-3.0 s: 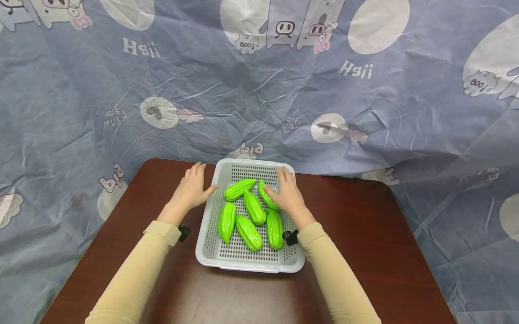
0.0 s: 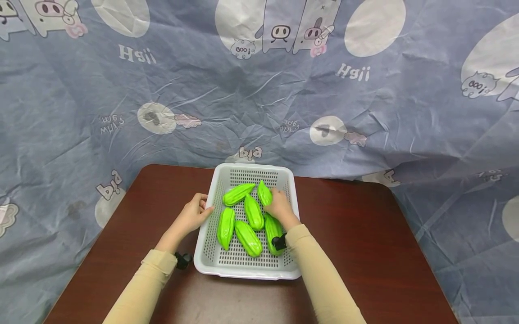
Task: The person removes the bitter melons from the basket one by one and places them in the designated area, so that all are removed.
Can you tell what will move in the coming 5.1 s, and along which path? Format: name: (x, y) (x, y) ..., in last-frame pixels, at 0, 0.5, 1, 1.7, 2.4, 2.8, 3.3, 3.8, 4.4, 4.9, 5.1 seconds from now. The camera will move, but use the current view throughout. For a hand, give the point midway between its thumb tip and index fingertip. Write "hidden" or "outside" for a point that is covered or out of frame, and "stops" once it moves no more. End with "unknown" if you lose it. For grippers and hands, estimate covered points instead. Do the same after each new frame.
green bitter melon: (266, 195) (268, 191) (279, 185) (309, 187) (313, 207) (311, 210) stops
right hand: (273, 198) (274, 192) (286, 185) (318, 187) (322, 209) (319, 212) (320, 213) (320, 213) (327, 200) (320, 181) (315, 177)

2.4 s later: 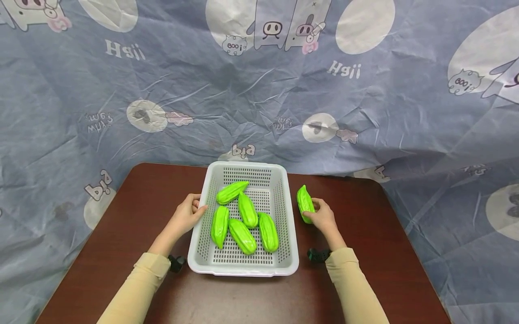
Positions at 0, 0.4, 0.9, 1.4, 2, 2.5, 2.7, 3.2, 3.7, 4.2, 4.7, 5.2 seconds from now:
right hand: (315, 206) (312, 208) (313, 210) (313, 209) (320, 196) (313, 178) (308, 174) (291, 172) (273, 178) (261, 186) (255, 197) (253, 202)

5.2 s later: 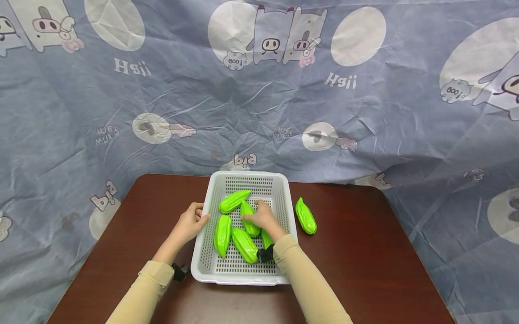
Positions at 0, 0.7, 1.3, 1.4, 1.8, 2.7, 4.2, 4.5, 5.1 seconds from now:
green bitter melon: (250, 220) (250, 219) (253, 212) (254, 208) (259, 200) (290, 192) (325, 218) (325, 224) (324, 224)
right hand: (255, 210) (253, 214) (257, 206) (258, 202) (264, 193) (296, 185) (332, 213) (332, 217) (331, 218)

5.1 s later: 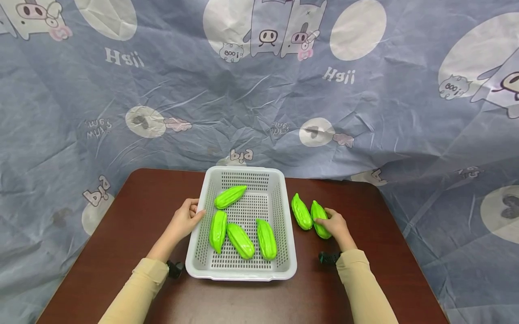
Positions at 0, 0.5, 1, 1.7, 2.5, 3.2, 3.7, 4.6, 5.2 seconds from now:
right hand: (327, 214) (331, 210) (330, 188) (308, 173) (278, 184) (265, 199) (262, 206) (262, 227) (263, 227)

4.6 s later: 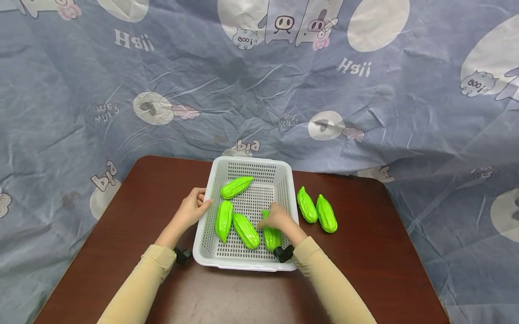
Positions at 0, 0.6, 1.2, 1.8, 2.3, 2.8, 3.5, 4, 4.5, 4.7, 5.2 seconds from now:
green bitter melon: (272, 231) (269, 228) (274, 210) (288, 194) (319, 188) (341, 194) (346, 212) (346, 218) (343, 219) stops
right hand: (269, 220) (269, 220) (275, 198) (290, 182) (322, 177) (347, 183) (353, 202) (351, 207) stops

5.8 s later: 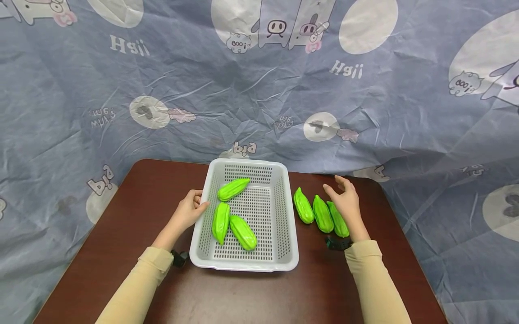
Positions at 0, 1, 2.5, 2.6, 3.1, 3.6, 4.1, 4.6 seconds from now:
green bitter melon: (243, 232) (243, 232) (243, 232) (243, 232) (243, 233) (244, 230) (248, 204) (270, 184)
right hand: (337, 181) (273, 176) (242, 216) (242, 218) (242, 225) (243, 223) (249, 196) (274, 175)

